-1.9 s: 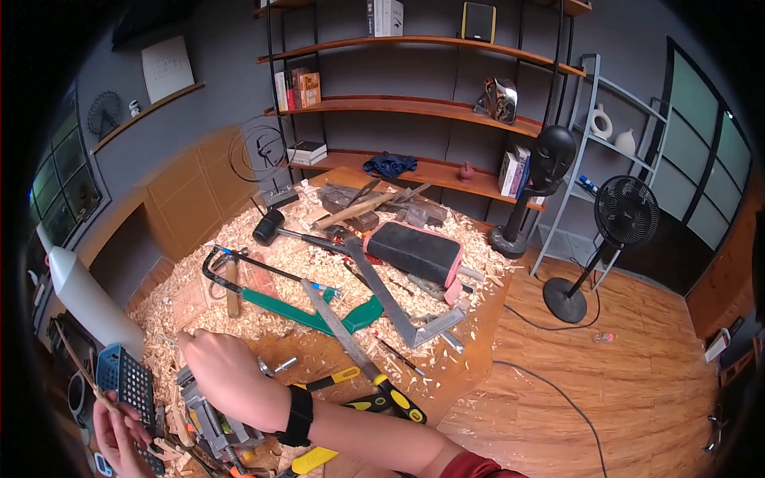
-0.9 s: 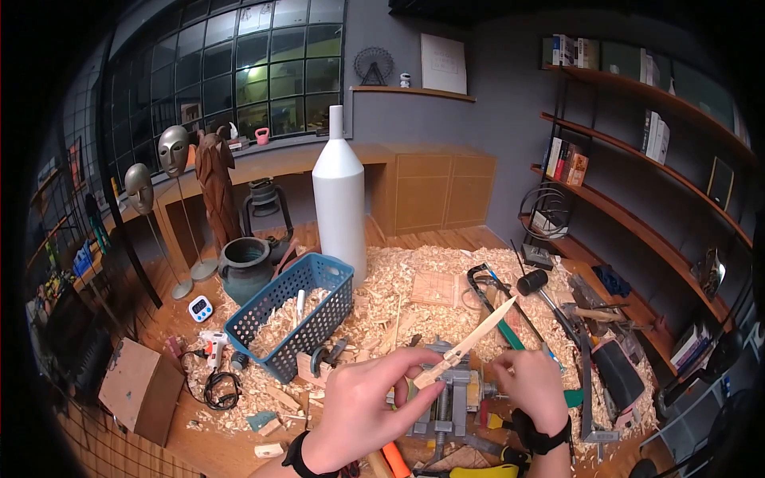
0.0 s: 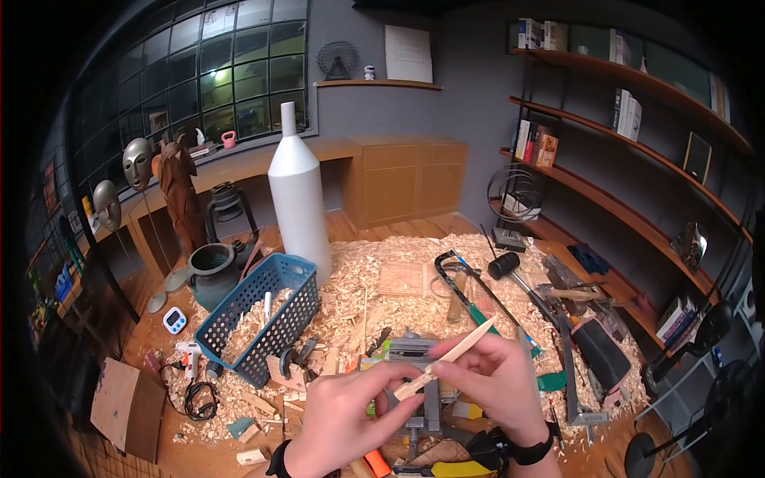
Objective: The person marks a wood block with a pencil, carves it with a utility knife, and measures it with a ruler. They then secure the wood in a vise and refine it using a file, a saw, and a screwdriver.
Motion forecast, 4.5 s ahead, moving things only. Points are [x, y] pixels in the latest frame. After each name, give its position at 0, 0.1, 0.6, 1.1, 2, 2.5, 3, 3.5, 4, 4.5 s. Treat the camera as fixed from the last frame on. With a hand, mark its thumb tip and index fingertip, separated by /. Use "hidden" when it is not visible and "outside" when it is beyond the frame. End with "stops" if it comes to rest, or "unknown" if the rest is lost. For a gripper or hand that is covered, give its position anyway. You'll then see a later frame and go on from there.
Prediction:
carved pointed wooden piece: [446, 360] [447, 363] [439, 355] [444, 360] [433, 341] [455, 355] [455, 369] stops
left hand: [413, 400]/[409, 376] [419, 402]/[415, 378] [412, 398]/[406, 374] [413, 399]/[410, 375] [391, 381]/[399, 368] [411, 394]/[422, 387] [420, 407]/[415, 388] [426, 418]/[416, 397] [424, 410]/[430, 409] [430, 416]/[438, 418]
right hand: [447, 352]/[441, 341] [447, 355]/[440, 348] [487, 317]/[469, 309] [455, 349]/[452, 355] [488, 328]/[488, 282] [459, 353]/[457, 357] [464, 374]/[446, 356] [464, 370]/[446, 358] [460, 372]/[443, 359] [455, 379]/[443, 372]

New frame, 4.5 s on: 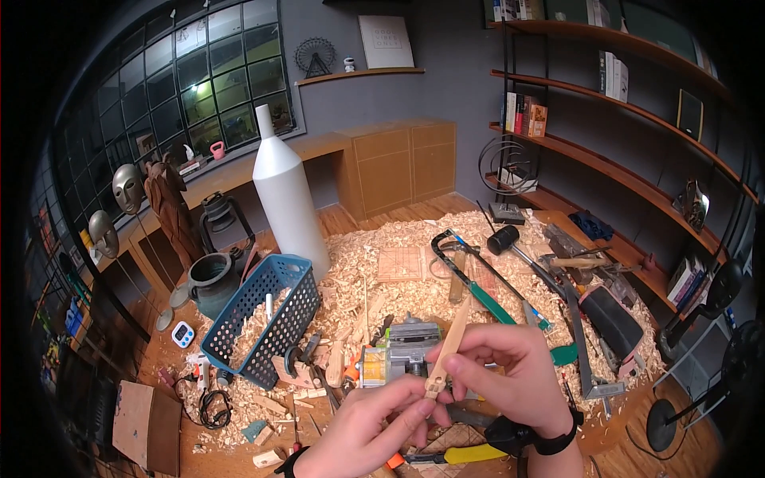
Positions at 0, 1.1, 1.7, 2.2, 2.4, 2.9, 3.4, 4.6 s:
carved pointed wooden piece: [447, 353] [438, 403] [434, 384] [436, 379] [434, 373] [438, 391] [438, 403] [427, 359]
left hand: [426, 404]/[436, 405] [426, 418]/[435, 400] [427, 419]/[439, 402] [426, 421]/[436, 411] [425, 423]/[437, 410] [428, 421]/[440, 409] [424, 421]/[435, 404] [419, 416]/[436, 412]
right hand: [445, 363]/[433, 357] [454, 403]/[431, 378] [451, 406]/[436, 374] [451, 405]/[435, 368] [452, 402]/[432, 364] [444, 416]/[425, 360] [441, 415]/[421, 365] [437, 399]/[428, 334]

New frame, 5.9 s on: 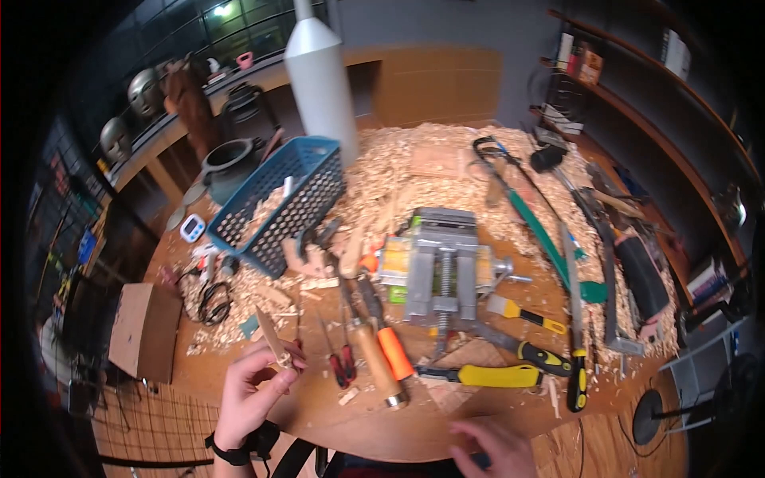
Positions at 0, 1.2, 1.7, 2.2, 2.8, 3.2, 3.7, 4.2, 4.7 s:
carved pointed wooden piece: [275, 341] [284, 365] [431, 250] [442, 240] [447, 189] [448, 191] [451, 197] [435, 194] [430, 195]
red-handled needle file: [333, 361] [353, 379] [507, 404] [550, 355] [547, 347] [555, 296] [537, 253] [527, 259] [526, 260]
left hand: [293, 372]/[298, 363] [284, 400]/[296, 403] [404, 300]/[400, 291] [445, 281]/[441, 264] [448, 216]/[439, 201] [448, 217]/[443, 202] [443, 223]/[438, 212] [437, 210]/[433, 204] [429, 218]/[426, 210]
right hand: [464, 445]/[462, 424] [365, 395]/[373, 391] [495, 409]/[493, 386] [544, 371]/[549, 343] [542, 365]/[546, 334] [545, 312]/[548, 300] [521, 268]/[534, 262] [518, 277]/[527, 272] [518, 278]/[528, 275]

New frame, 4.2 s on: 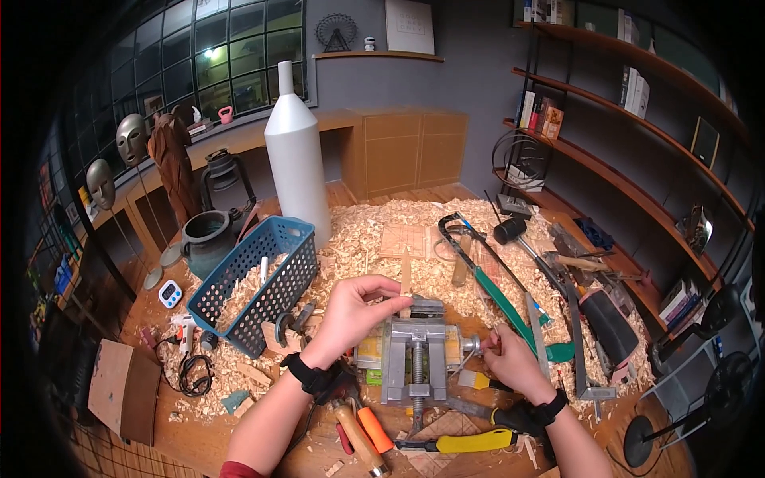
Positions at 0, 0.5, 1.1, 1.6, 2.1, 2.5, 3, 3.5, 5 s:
red-handled needle file: [494, 335] [493, 335] [493, 338] [498, 337] [401, 447] [410, 443] [457, 453] [400, 446] [432, 433]
left hand: [408, 303]/[404, 295] [401, 309]/[398, 301] [400, 313]/[391, 306] stops
right hand: [486, 350]/[494, 345] [486, 351]/[495, 347] [486, 356]/[499, 347] [496, 354]/[504, 348] [404, 454]/[419, 451] [400, 457]/[399, 448] [448, 458]/[443, 451] [403, 471]/[381, 449] [448, 421]/[463, 423]

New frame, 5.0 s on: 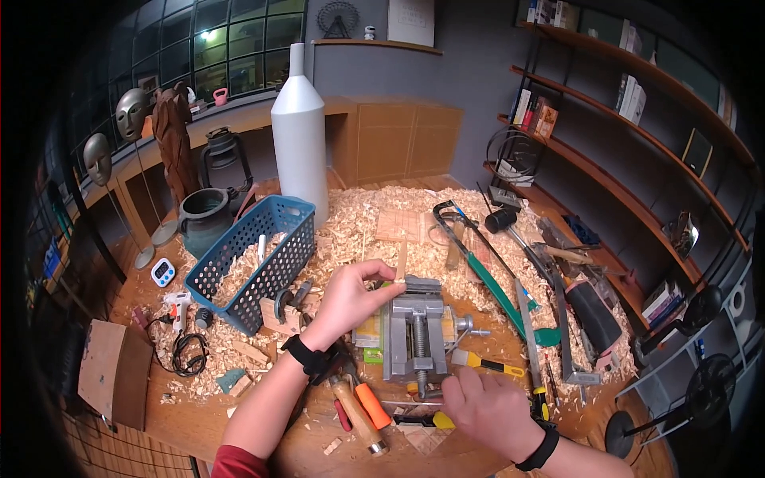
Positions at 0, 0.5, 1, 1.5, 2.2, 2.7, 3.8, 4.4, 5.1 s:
red-handled needle file: [433, 405] [439, 406] [436, 404] [421, 401] [425, 396] [428, 393] [457, 394] [464, 417] [491, 432]
yellow utility knife: [440, 419] [440, 419] [440, 419] [440, 419] [440, 419] [440, 419] [440, 419] [440, 419] [469, 438]
left hand: [401, 289]/[392, 281] [402, 291]/[393, 284] [402, 288]/[391, 282] [403, 289]/[392, 284] [402, 286]/[393, 283] [404, 287]/[394, 284] [402, 295]/[392, 284] [404, 314]/[390, 284] [407, 319]/[396, 275]
right hand: [447, 393]/[462, 395] [423, 409]/[454, 406] [421, 410]/[447, 398] [420, 404]/[444, 402] [400, 395]/[403, 401] [400, 391]/[429, 406] [448, 396]/[458, 407] [454, 413]/[462, 401] [491, 449]/[493, 429]

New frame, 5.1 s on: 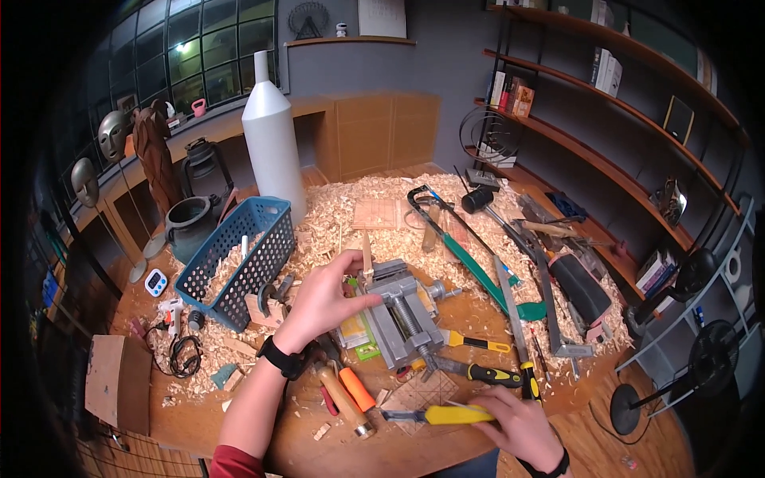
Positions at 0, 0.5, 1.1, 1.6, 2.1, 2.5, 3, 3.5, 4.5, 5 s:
red-handled needle file: [476, 409] [534, 360] [448, 329] [396, 299] [395, 306] [388, 299] [387, 303] [388, 304] [384, 295] [391, 302]
yellow utility knife: [449, 415] [509, 351] [493, 351] [474, 350] stops
left hand: [379, 300]/[366, 259] [378, 299]/[362, 263] [369, 284]/[360, 275] [368, 285]/[361, 275] [377, 298]/[362, 274] [377, 296]/[359, 280] [375, 297]/[357, 284] stops
right hand: [477, 427]/[477, 406] [523, 373]/[535, 362] [453, 337]/[439, 322] [408, 311]/[402, 297] [400, 315]/[395, 295] [398, 312]/[391, 291] [393, 314]/[386, 291] [394, 315]/[388, 292] [394, 314]/[386, 291] [396, 316]/[391, 298]

